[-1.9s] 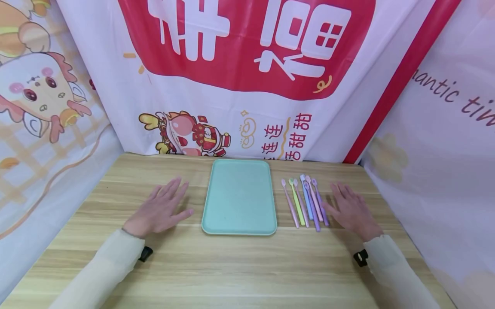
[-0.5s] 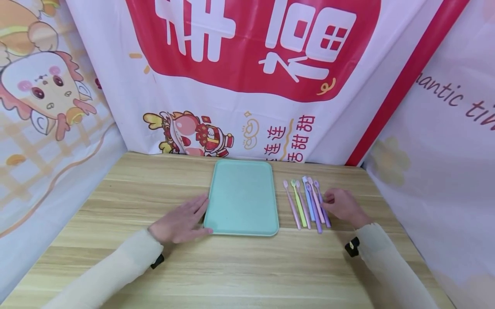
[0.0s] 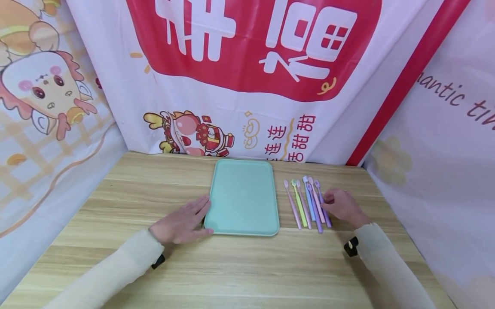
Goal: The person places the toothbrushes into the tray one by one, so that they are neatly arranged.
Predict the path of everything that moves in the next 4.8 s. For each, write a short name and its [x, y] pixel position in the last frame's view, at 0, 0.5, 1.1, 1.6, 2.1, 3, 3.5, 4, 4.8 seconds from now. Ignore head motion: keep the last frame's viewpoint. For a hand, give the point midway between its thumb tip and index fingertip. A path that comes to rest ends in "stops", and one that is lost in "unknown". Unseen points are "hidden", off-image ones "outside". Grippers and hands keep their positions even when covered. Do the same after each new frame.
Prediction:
purple toothbrush: [324, 205] [324, 204] [324, 204] [324, 202] [325, 203] [323, 199] [313, 193] [300, 190] [278, 190]
right hand: [317, 202] [316, 202] [317, 202] [317, 201] [318, 201] [317, 198] [308, 191] [295, 190] [273, 189]

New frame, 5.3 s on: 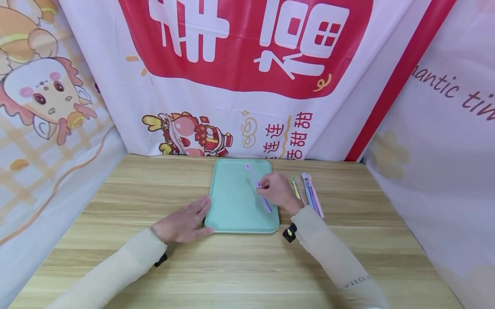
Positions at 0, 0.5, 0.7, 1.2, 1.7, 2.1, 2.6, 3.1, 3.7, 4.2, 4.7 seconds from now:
purple toothbrush: [259, 189] [244, 188] [237, 187] [224, 187] [221, 186] [220, 188] [219, 190] stops
right hand: [254, 187] [239, 187] [233, 187] [220, 185] [217, 185] [216, 186] [215, 188] stops

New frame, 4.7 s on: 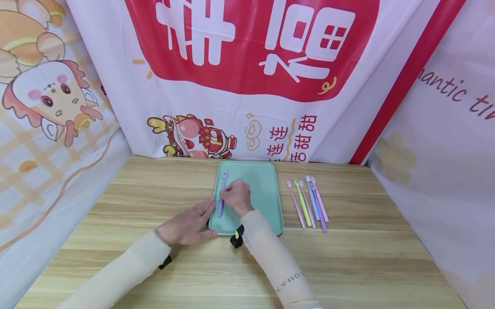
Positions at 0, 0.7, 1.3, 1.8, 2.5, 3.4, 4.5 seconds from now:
right hand: [218, 192] [228, 189] [265, 190] [302, 190] [316, 198] stops

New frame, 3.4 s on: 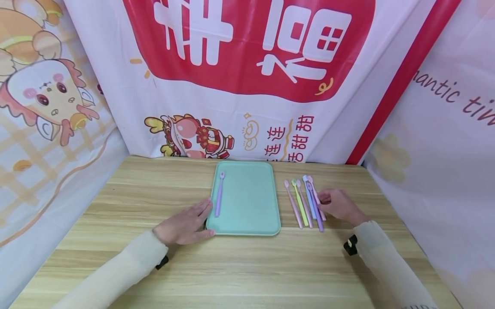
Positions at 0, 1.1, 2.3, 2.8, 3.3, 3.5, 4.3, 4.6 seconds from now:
light pink toothbrush: [318, 200] [319, 197] [323, 196] [319, 195] [306, 194] [299, 195] [276, 196] [266, 195]
right hand: [313, 202] [313, 200] [319, 199] [315, 197] [302, 195] [296, 196] [270, 196] [262, 195]

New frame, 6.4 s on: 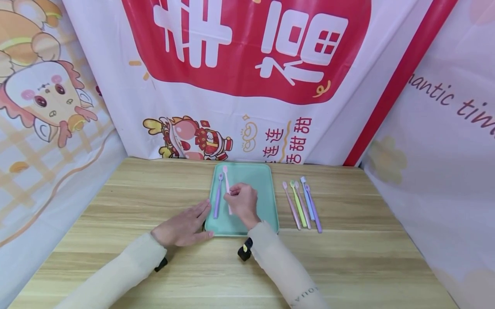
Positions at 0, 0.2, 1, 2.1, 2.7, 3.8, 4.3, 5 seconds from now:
right hand: [224, 193] [224, 193] [222, 195] [221, 198] [220, 198] [228, 194] [244, 189] [293, 191]

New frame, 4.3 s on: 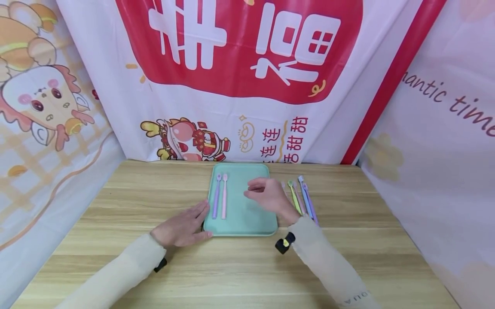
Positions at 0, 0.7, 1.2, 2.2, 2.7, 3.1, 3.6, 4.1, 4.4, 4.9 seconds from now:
purple toothbrush: [312, 207] [312, 207] [312, 207] [312, 207] [312, 208] [314, 207] [316, 205] [318, 199] [316, 196] [310, 194]
right hand: [242, 189] [290, 189] [312, 198] [307, 215] [307, 216] [311, 215] [314, 212] [317, 207] [315, 203] [308, 200]

